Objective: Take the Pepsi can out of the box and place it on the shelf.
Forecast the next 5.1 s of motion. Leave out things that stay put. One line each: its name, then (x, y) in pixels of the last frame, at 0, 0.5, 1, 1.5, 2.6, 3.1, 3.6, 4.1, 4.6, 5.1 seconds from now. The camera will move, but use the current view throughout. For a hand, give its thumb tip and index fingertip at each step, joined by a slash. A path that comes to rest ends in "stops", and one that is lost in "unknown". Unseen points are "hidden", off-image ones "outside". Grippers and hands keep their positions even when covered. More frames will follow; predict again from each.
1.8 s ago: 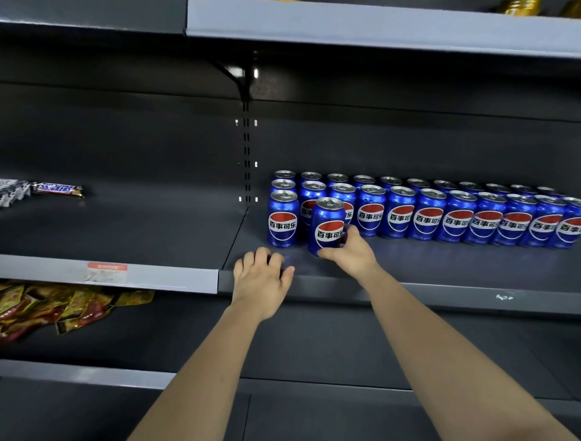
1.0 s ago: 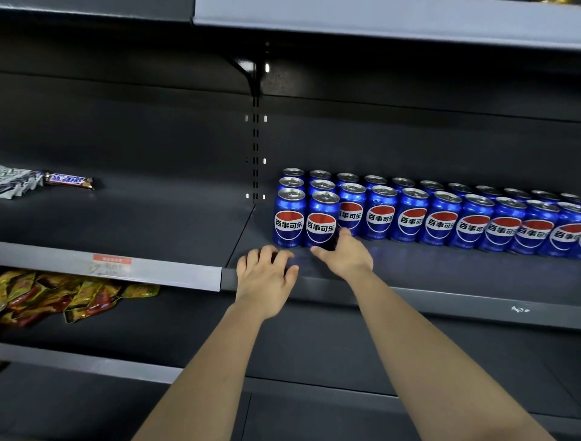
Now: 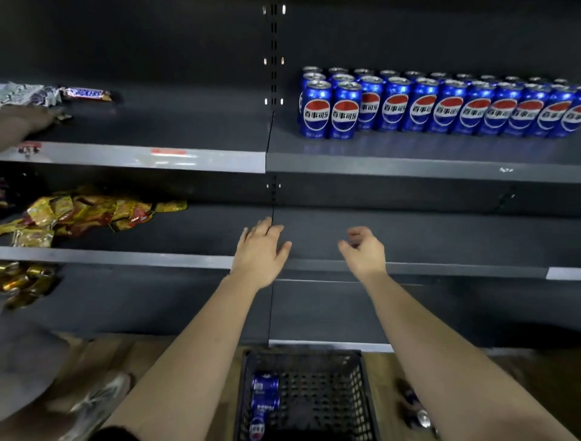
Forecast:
blue Pepsi can: (265, 401) (265, 401) (265, 401) (265, 401) (272, 407) (282, 391) (299, 320) (325, 234) (420, 152) (448, 133)
left hand: (287, 240)/(280, 222) (269, 313)/(263, 294) (260, 372)/(256, 361) (268, 398)/(265, 386) (267, 397)/(263, 385) (270, 389)/(269, 377) (279, 325)/(277, 305) (290, 253)/(289, 234) (330, 189)/(328, 167) (404, 158)/(408, 109)
right hand: (341, 241)/(348, 233) (325, 322)/(331, 310) (300, 375)/(303, 361) (287, 404)/(290, 388) (269, 417)/(277, 408) (284, 397)/(286, 397) (306, 342)/(296, 330) (324, 265)/(310, 252) (395, 174)/(373, 167) (430, 117)/(413, 134)

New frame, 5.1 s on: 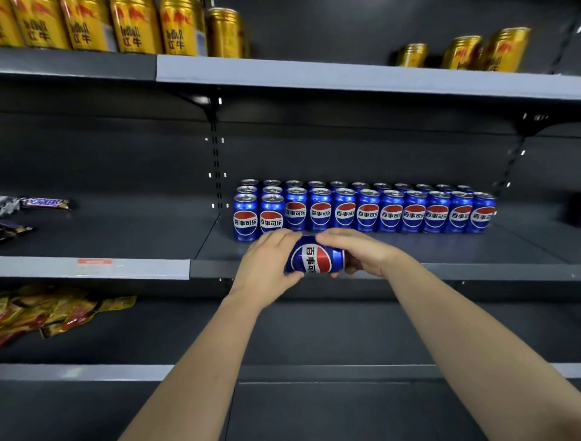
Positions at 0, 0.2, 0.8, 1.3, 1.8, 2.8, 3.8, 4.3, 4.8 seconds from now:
blue Pepsi can: (315, 257) (308, 235) (317, 227) (310, 229) (300, 223) stops
left hand: (302, 270)/(301, 227) (311, 255)/(287, 231) (294, 253)/(281, 236) (281, 264)/(268, 246) (278, 267)/(265, 251) (275, 269)/(264, 250) outside outside outside
right hand: (313, 237)/(313, 246) (323, 239)/(320, 229) (308, 241)/(325, 214) (301, 243)/(321, 221) (295, 244)/(308, 224) (301, 247)/(316, 228) outside outside outside

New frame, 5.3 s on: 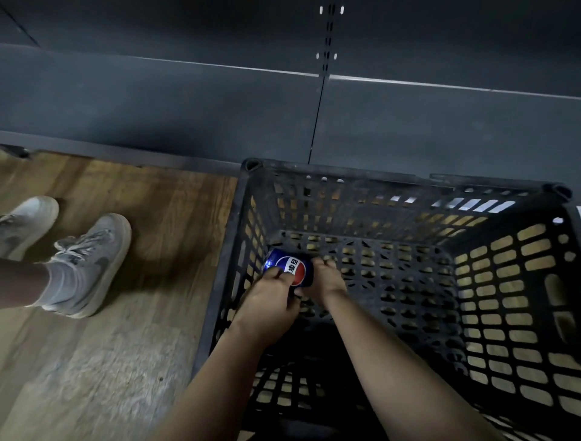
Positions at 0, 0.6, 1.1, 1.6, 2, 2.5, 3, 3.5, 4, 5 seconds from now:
blue Pepsi can: (288, 268) (336, 263) hidden hidden hidden hidden hidden hidden hidden hidden
left hand: (298, 292)/(296, 275) (303, 290)/(297, 261) (548, 82)/(454, 42) unknown
right hand: (295, 293)/(312, 265) (329, 283)/(336, 250) (580, 126)/(562, 26) unknown

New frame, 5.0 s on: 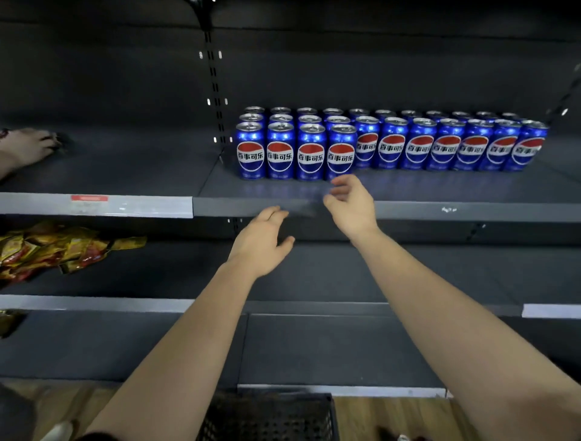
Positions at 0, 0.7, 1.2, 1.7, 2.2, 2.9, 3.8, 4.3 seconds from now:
blue Pepsi can: outside outside outside outside outside outside (228, 408) (280, 312)
left hand: (291, 236)/(286, 208) (189, 393)/(193, 361) outside/(194, 431) outside outside outside (205, 376)/(210, 341) (249, 307)/(256, 273)
right hand: (326, 199)/(331, 185) (254, 401)/(259, 384) outside outside outside outside (255, 407)/(253, 406) (295, 330)/(303, 296)

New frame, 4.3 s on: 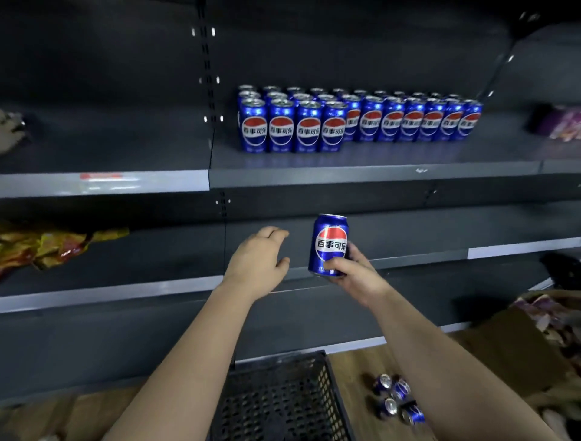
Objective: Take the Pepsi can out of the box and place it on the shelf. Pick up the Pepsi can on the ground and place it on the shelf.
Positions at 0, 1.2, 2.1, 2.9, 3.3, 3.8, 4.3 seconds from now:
blue Pepsi can: (330, 245) (384, 129) (363, 125) (356, 128) stops
left hand: (287, 255)/(286, 229) (342, 166)/(333, 152) (353, 157)/(334, 159) (349, 162)/(335, 155) (391, 252)/(385, 237) (431, 345)/(423, 331) (500, 367)/(483, 350)
right hand: (325, 270)/(323, 247) (364, 145)/(377, 129) (354, 144)/(361, 127) (376, 152)/(380, 138) (413, 252)/(411, 240) (483, 376)/(478, 363) (567, 399)/(556, 385)

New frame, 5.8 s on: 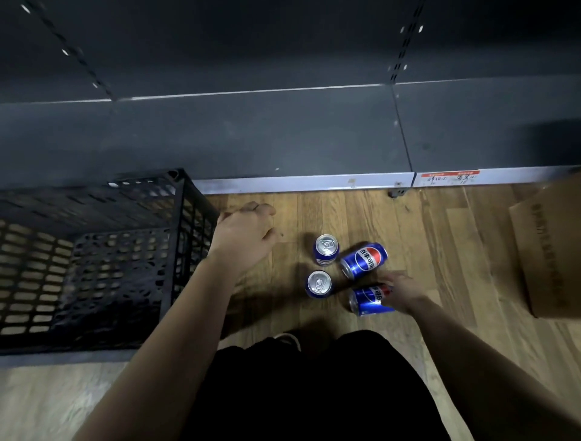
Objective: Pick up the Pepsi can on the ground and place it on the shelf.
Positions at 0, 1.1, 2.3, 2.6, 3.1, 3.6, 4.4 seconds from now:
left hand: (276, 227)/(274, 207) (282, 237)/(284, 219) unknown
right hand: (386, 298)/(376, 280) (381, 328)/(386, 296) unknown

